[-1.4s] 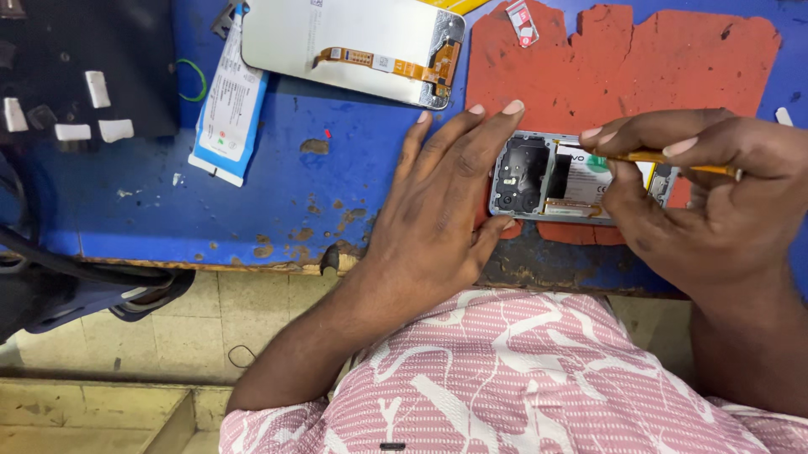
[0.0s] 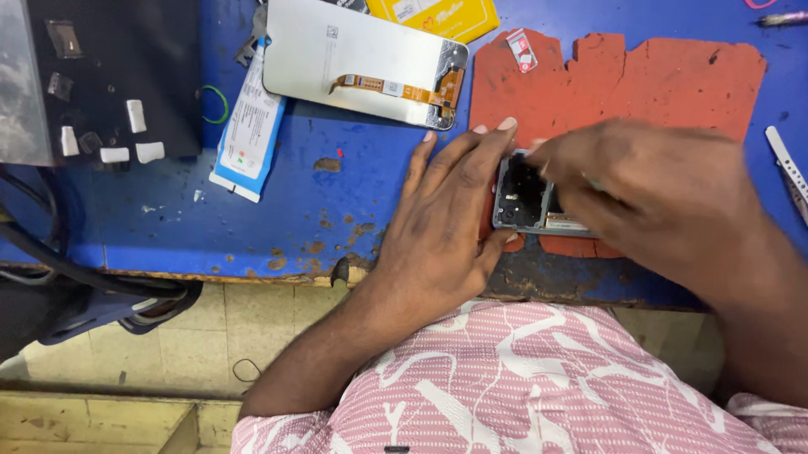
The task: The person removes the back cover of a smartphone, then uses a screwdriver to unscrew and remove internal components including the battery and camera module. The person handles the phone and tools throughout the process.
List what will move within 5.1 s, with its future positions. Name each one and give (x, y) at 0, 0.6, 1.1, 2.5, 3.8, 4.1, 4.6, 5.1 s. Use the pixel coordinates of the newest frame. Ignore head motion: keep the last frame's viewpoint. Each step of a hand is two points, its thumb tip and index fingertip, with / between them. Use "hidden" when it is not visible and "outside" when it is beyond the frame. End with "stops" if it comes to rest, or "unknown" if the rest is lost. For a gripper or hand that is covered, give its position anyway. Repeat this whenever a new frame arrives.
smartphone with open back: (574, 202) (577, 203) (592, 197) (559, 141) (648, 43) (663, 14) outside outside
small yellow screwdriver: hidden hidden (742, 88) (751, 118) (751, 118) (751, 118) hidden hidden
left hand: (509, 241)/(505, 134) (512, 239)/(503, 127) (523, 253)/(532, 141) (554, 153)/(556, 97) outside/(670, 35) outside outside outside
right hand: (553, 183)/(558, 174) (534, 187)/(538, 149) (736, 106)/(747, 93) (592, 193)/(643, 131) (750, 117)/outside (746, 132)/(799, 10) (680, 102)/(740, 30) (660, 93)/(699, 24)

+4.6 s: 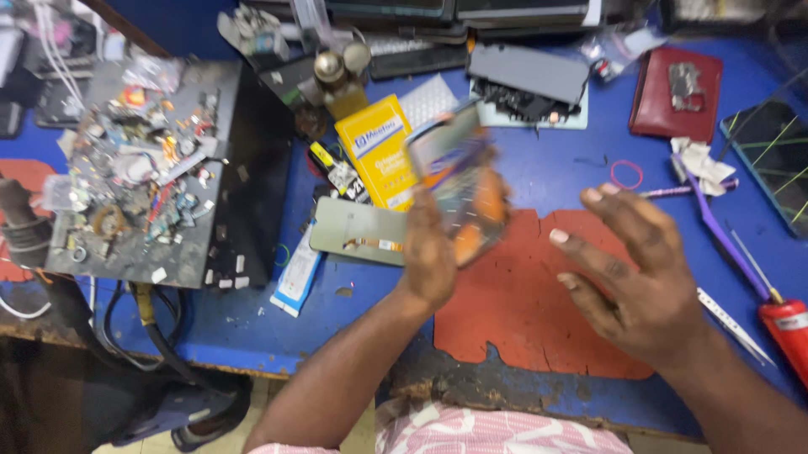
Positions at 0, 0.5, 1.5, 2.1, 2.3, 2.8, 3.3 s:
smartphone with open back: (458, 184) (221, 183) (185, 182) (186, 178) (186, 177) (206, 162) (201, 161)
left hand: (415, 194)/(479, 163) (246, 232)/(199, 144) (200, 237)/(189, 140) (202, 237)/(162, 135) (199, 239)/(168, 131) (217, 195)/(218, 133) (202, 206)/(185, 113)
right hand: (560, 271)/(560, 235) (552, 266)/(542, 232) (552, 258)/(549, 213) (547, 261)/(547, 212) (546, 262)/(546, 215) (546, 261)/(543, 215) (543, 261)/(539, 212)

